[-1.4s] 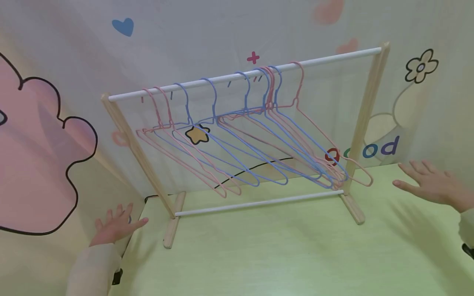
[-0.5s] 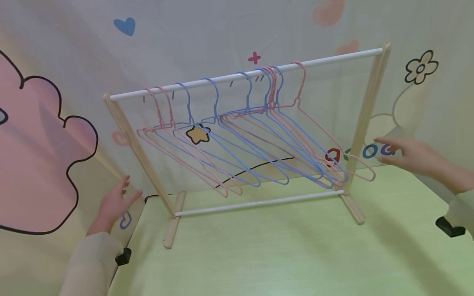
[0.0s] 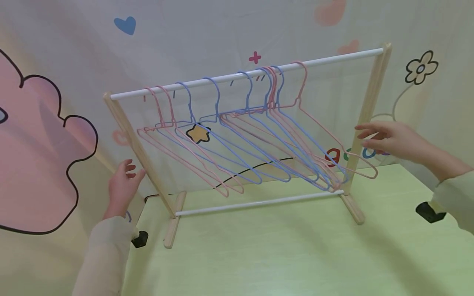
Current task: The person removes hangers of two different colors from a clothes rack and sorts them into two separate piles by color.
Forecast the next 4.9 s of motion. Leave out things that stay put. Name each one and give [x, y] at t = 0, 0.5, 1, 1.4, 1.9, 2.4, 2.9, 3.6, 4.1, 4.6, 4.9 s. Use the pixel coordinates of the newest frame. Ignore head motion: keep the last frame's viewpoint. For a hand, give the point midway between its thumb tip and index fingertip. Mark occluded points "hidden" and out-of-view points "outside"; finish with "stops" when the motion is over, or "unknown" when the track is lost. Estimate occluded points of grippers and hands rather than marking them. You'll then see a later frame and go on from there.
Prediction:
pink wire hanger: [304, 129] [304, 129] [304, 129] [307, 118] [331, 113] [363, 118] [383, 136] [362, 170] [340, 190] [315, 206] [299, 212]
right hand: [352, 138] [332, 134] [326, 138] [334, 128] [364, 118] [394, 120] [414, 134] [390, 168] [366, 187] [346, 202] [332, 208]

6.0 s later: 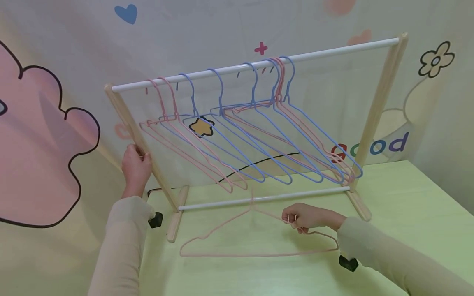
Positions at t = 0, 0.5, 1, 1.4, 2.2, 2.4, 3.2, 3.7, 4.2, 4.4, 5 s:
pink wire hanger: [256, 233] [239, 242] [227, 249] [222, 251] [220, 255] stops
right hand: [291, 220] [277, 226] [264, 232] [259, 233] [255, 236] [256, 235] [272, 217] [295, 207] [317, 198] [325, 191] [335, 160]

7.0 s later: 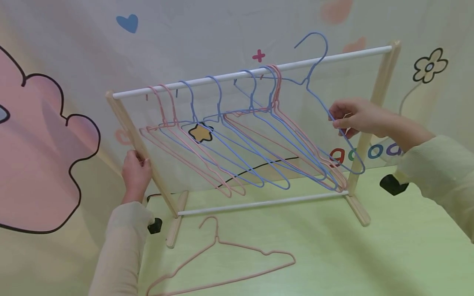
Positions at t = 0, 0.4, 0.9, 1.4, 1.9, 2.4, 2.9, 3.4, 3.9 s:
blue wire hanger: [307, 113] [330, 116] [356, 124] [368, 145] [362, 173] [355, 197] [352, 213] [344, 223] [340, 234]
right hand: [329, 125] [356, 128] [383, 134] [395, 154] [391, 179] [383, 198] [381, 212] [373, 223] [372, 232]

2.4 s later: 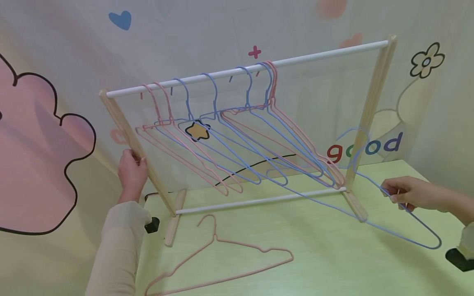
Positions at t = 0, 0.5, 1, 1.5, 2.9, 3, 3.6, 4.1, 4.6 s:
blue wire hanger: [353, 194] [349, 209] [341, 220] [338, 231] [338, 244] stops
right hand: [380, 195] [379, 208] [370, 220] [370, 228] [366, 240] [364, 236] [354, 197] [339, 162] [321, 139]

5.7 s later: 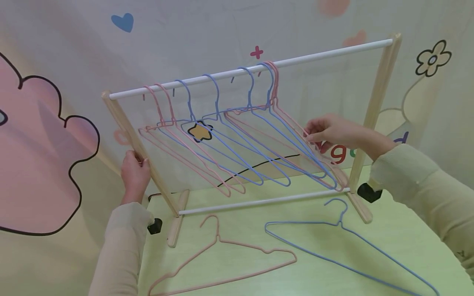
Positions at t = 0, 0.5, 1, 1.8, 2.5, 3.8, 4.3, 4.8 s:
pink wire hanger: [284, 134] [292, 120] [320, 117] [346, 139] [331, 170] [275, 217] [253, 228] [231, 244]
right hand: [304, 140] [317, 131] [346, 130] [372, 150] [356, 173] [307, 212] [287, 222] [269, 230]

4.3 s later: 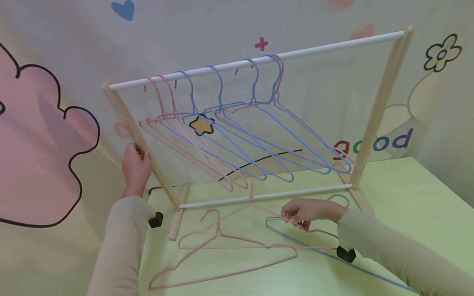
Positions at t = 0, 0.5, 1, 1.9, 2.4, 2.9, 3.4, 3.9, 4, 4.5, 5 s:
pink wire hanger: [255, 224] [233, 239] [219, 249] [217, 253] stops
right hand: [289, 218] [270, 226] [255, 232] [250, 237] [255, 237] [257, 228] [262, 223] [265, 217] [265, 214] [264, 185] [275, 139]

